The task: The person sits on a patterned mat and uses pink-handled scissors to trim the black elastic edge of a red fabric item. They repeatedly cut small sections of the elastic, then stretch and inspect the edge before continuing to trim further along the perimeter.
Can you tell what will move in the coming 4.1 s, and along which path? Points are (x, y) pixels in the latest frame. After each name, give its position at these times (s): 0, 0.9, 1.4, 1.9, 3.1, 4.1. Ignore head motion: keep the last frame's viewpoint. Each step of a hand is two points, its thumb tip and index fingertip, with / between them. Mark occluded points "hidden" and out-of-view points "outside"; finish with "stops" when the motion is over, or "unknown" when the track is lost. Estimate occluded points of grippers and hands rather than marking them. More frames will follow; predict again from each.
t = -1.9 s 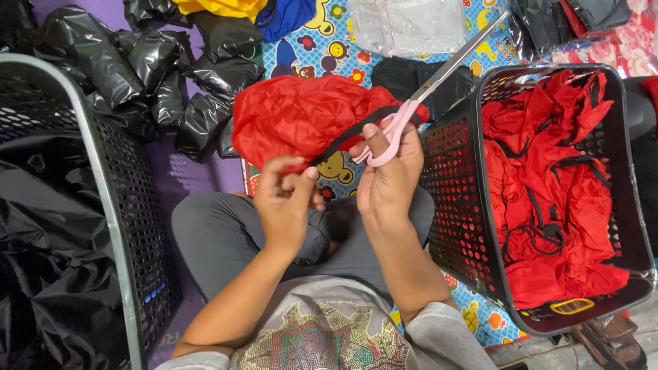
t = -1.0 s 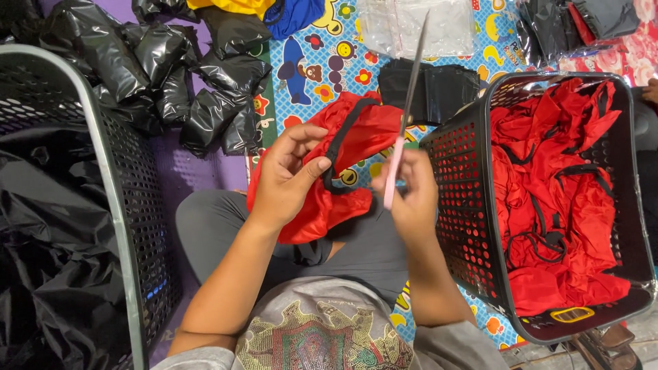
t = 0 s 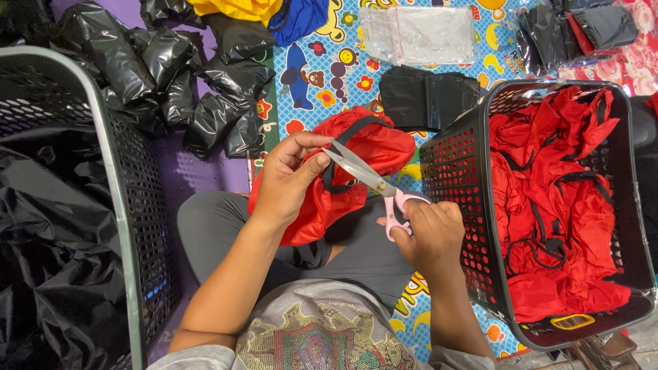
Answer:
pink-handled scissors: (381, 186) (376, 190) (398, 186) (399, 189) (410, 181) (406, 182)
red fabric cover with black elastic edge: (334, 177) (335, 179) (329, 173) (323, 152) (321, 156) (319, 158)
left hand: (330, 153)/(328, 136) (327, 153)/(331, 140) (335, 157)/(330, 134) (340, 165)/(330, 140) stops
right hand: (388, 219)/(402, 206) (380, 223)/(392, 210) (397, 223)/(408, 207) (413, 221)/(424, 207) (427, 213)/(438, 197) (421, 212)/(433, 194)

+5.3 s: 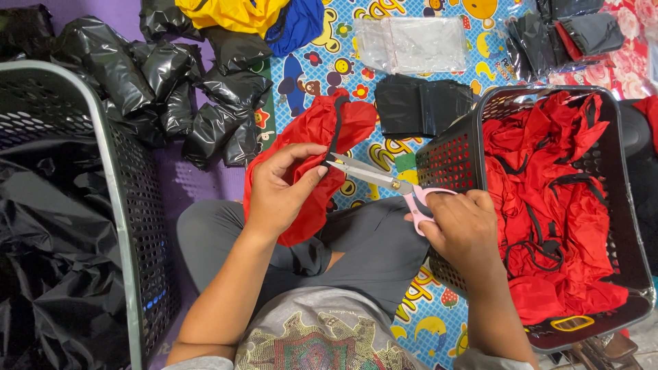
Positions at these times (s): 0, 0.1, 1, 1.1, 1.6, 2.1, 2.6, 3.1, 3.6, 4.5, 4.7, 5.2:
pink-handled scissors: (397, 184) (396, 184) (427, 131) (418, 127) (420, 121) (384, 200) (381, 198) (383, 198) (391, 201) (393, 192) stops
red fabric cover with black elastic edge: (311, 159) (312, 160) (327, 192) (327, 192) (327, 181) (308, 158) (317, 170) (311, 163) (312, 162) (305, 157) (303, 157) (294, 151)
left hand: (326, 168)/(324, 148) (325, 167)/(323, 147) (327, 179)/(336, 156) (323, 181)/(334, 159) (333, 168)/(329, 149) (328, 163)/(322, 145) (327, 164)/(323, 145) (326, 165)/(322, 146) (330, 168)/(321, 144) (328, 168)/(315, 150) stops
right hand: (410, 215)/(423, 197) (412, 212)/(420, 198) (367, 160)/(400, 152) (363, 157)/(395, 150) (374, 157)/(399, 152) (382, 236)/(402, 221) (387, 235)/(402, 219) (394, 234)/(404, 236) (393, 232)/(410, 222) (412, 220)/(425, 208) stops

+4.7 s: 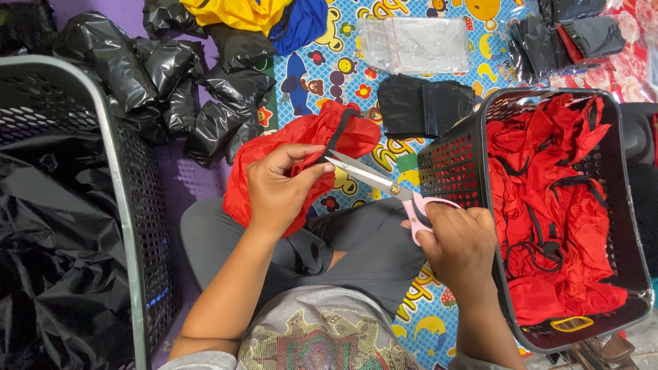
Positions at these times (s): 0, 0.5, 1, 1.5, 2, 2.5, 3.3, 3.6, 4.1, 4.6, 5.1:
pink-handled scissors: (396, 189) (395, 188) (389, 190) (425, 164) (395, 125) (402, 105) (395, 192) (380, 201) (385, 197) (395, 195) (401, 194)
red fabric cover with black elastic edge: (306, 154) (298, 148) (306, 159) (328, 186) (327, 207) (332, 208) (322, 177) (325, 181) (327, 181) (325, 171) (323, 166)
left hand: (333, 166)/(321, 150) (331, 163)/(320, 151) (330, 166)/(319, 149) (326, 161)/(335, 158) (315, 156)/(317, 187) (330, 168)/(343, 180) (315, 152)/(332, 138) (317, 155)/(330, 140) (322, 153)/(339, 145) (330, 163)/(341, 151) (334, 167)/(346, 159)
right hand: (413, 220)/(427, 208) (415, 219)/(422, 207) (408, 219)/(415, 208) (387, 201)/(417, 188) (368, 172)/(388, 156) (374, 156)/(393, 143) (379, 231)/(405, 219) (382, 237)/(396, 224) (399, 236)/(402, 217) (410, 232)/(417, 214) (421, 228)/(427, 210)

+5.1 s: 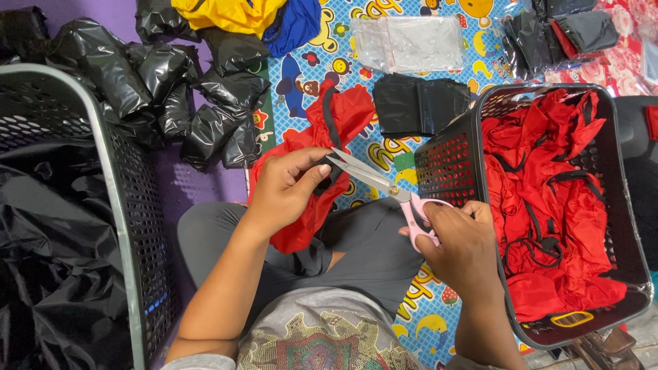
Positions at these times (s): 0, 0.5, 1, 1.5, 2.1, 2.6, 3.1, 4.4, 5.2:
pink-handled scissors: (395, 190) (396, 190) (401, 187) (394, 192) (405, 183) (391, 191) (416, 186) (363, 196) (360, 193)
red fabric cover with black elastic edge: (316, 164) (315, 167) (314, 163) (319, 173) (317, 169) (317, 174) (316, 179) (305, 153) (302, 153)
left hand: (327, 165)/(339, 156) (326, 167)/(340, 159) (326, 167)/(340, 155) (326, 167)/(337, 152) (325, 169)/(336, 152) (317, 171)/(330, 146) (313, 173)/(326, 143) (332, 177)/(317, 134) (330, 177)/(314, 136)
right hand: (416, 224)/(421, 206) (416, 223)/(425, 208) (422, 218)/(427, 207) (415, 222)/(420, 203) (424, 209)/(428, 199) (415, 215)/(420, 204) (424, 218)/(429, 201) (359, 231)/(376, 219) (353, 227)/(372, 219)

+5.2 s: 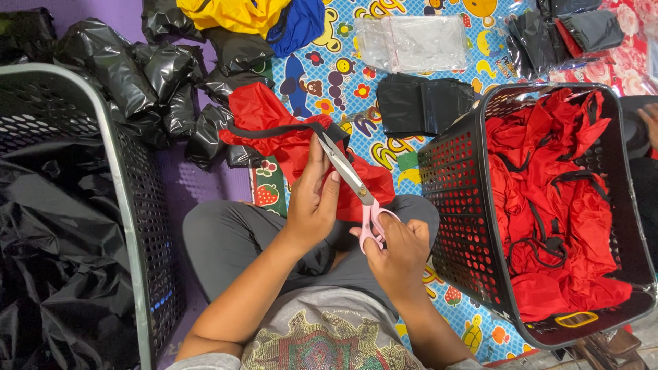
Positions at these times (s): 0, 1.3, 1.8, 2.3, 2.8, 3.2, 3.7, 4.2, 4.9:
pink-handled scissors: (363, 192) (364, 192) (377, 194) (363, 191) (373, 191) (361, 193) (362, 191) (396, 188) (402, 177)
red fabric cover with black elastic edge: (305, 152) (302, 151) (298, 151) (296, 149) (296, 150) (297, 151) (300, 151) (318, 161) (312, 158)
left hand: (333, 176)/(317, 135) (338, 176)/(323, 135) (334, 177)/(320, 138) (335, 176)/(321, 137) (331, 178)/(319, 141) (333, 178)/(321, 142) (330, 177)/(321, 140) (309, 155)/(312, 138) (312, 135)/(318, 137)
right hand: (356, 227)/(375, 218) (357, 227)/(377, 215) (356, 229)/(385, 213) (355, 226)/(376, 214) (362, 226)/(381, 215) (362, 227)/(374, 212) (369, 227)/(371, 214) (372, 224)/(390, 218) (378, 218)/(391, 208)

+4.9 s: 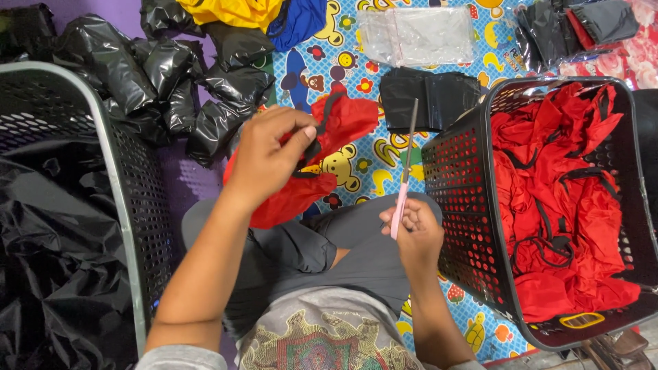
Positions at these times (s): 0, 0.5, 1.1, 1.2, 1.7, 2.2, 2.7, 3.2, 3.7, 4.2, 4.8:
pink-handled scissors: (406, 173) (412, 151) (367, 156) (367, 159) hidden hidden hidden hidden hidden hidden hidden
red fabric cover with black elastic edge: (314, 154) (310, 137) (303, 123) (306, 121) (301, 133) (310, 148) (335, 162) (333, 141) (340, 151) (343, 153) (310, 138)
left hand: (314, 130)/(320, 132) (300, 94)/(303, 101) (294, 89)/(304, 86) (294, 91)/(306, 88) (285, 99)/(299, 103) (319, 128)/(335, 120) (315, 120)/(323, 113) (305, 126)/(318, 92) (318, 133)/(322, 125) (317, 134)/(325, 128) (334, 148)/(336, 142)
right hand: (381, 215)/(395, 204) (393, 182)/(400, 179) (365, 162)/(372, 177) (369, 176)/(372, 176) (363, 165)/(369, 177) (363, 130)/(357, 110) (374, 119)/(371, 126) (378, 126)/(374, 119) (378, 134)/(373, 126) (388, 128)/(381, 122) (346, 134)/(350, 141)

